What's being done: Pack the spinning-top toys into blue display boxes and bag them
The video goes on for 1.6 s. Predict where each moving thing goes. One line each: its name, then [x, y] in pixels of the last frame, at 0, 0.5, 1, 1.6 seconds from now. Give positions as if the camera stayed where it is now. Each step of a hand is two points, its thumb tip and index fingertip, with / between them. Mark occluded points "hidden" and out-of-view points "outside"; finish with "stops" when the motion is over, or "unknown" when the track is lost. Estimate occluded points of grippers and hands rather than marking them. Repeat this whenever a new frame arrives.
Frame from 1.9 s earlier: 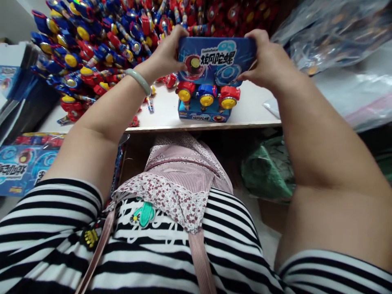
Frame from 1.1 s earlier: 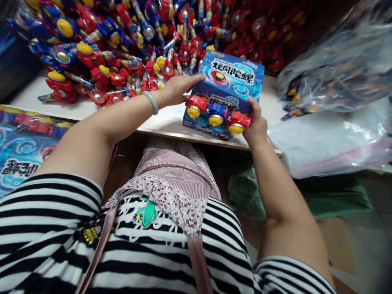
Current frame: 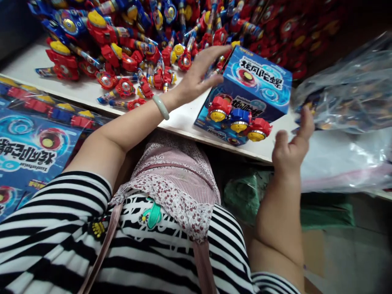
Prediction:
blue display box of spinning tops: [244, 96] [252, 102] [283, 91] [274, 119]
left hand: [226, 79]/[234, 58] [219, 76]/[225, 98] [238, 78]/[241, 93] [241, 127]/[238, 122]
right hand: [272, 132]/[296, 108] [297, 130]/[264, 118] [336, 121]/[315, 112] [339, 142]/[310, 136]

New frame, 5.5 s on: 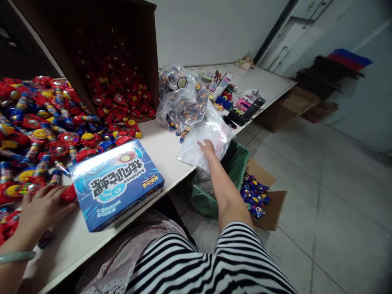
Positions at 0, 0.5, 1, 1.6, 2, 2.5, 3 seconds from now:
clear plastic bag: [205, 143] [201, 143] [170, 154] [97, 179] [93, 180] [21, 169] [46, 161]
left hand: [72, 199]/[72, 193] [44, 202]/[53, 188] [52, 137]/[25, 84] [8, 163]/[14, 164] [87, 172]/[95, 161] outside outside
right hand: [202, 141]/[203, 143] [169, 115]/[164, 119] unknown

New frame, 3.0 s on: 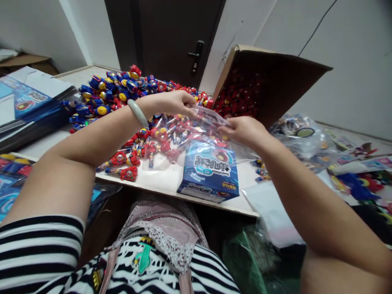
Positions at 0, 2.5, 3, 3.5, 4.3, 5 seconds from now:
clear plastic bag: [199, 135] [216, 120] [215, 124] [215, 127] [209, 127] [211, 132]
left hand: [193, 114]/[187, 112] [195, 147]/[193, 148] unknown

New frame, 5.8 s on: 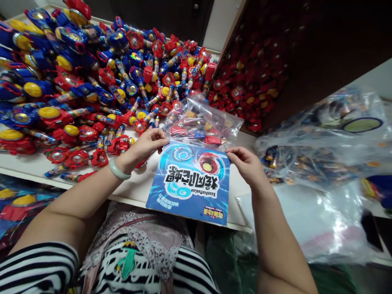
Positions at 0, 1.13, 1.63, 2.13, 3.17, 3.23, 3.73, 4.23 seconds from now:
blue display box of spinning tops: [191, 177] [191, 177] [191, 177] [191, 177] [191, 177] [191, 177] [183, 172] [185, 164]
clear plastic bag: [202, 124] [200, 130] [196, 136] [200, 146] [184, 166] [184, 168] [185, 164] [186, 159]
left hand: [171, 141]/[163, 140] [163, 159]/[163, 154] [156, 165]/[157, 167] [150, 176]/[152, 180] [134, 199]/[136, 196] [136, 197]/[140, 189] [148, 184]/[148, 181] unknown
right hand: [225, 152]/[225, 153] [225, 180]/[232, 171] unknown

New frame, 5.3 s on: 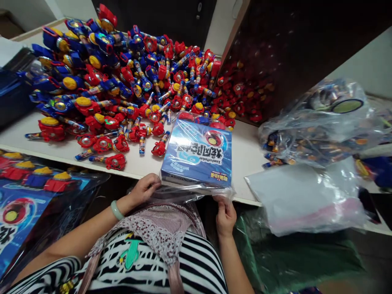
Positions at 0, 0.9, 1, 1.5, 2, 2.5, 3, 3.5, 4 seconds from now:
clear plastic bag: [197, 158] [197, 163] [197, 162] [193, 164] [193, 164] [199, 163] [189, 173] [186, 183] [179, 179]
left hand: [159, 182]/[157, 187] [159, 179]/[157, 185] [159, 179]/[156, 184] [157, 180]/[157, 182] [160, 185]/[159, 184] [147, 176]/[146, 178] [134, 190]/[133, 187] [124, 192]/[126, 190] [123, 182]/[127, 179]
right hand: [220, 199]/[215, 197] [234, 193]/[234, 187] [239, 190]/[234, 185] [220, 226]/[226, 221] [218, 199]/[212, 198] [234, 205]/[229, 201] [208, 220]/[214, 212] [224, 231]/[232, 234] [227, 197]/[238, 189]

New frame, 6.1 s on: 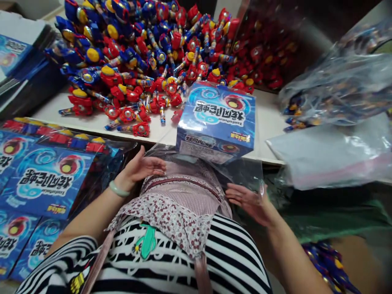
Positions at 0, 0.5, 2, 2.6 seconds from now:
clear plastic bag: [214, 137] [214, 132] [216, 121] [219, 118]
left hand: [144, 143]/[162, 159] [161, 153]/[169, 136] [184, 124]/[183, 122] [176, 139]/[176, 142]
right hand: [270, 183]/[235, 185] [250, 184]/[241, 160] [228, 138]/[227, 133] [229, 163]/[221, 157]

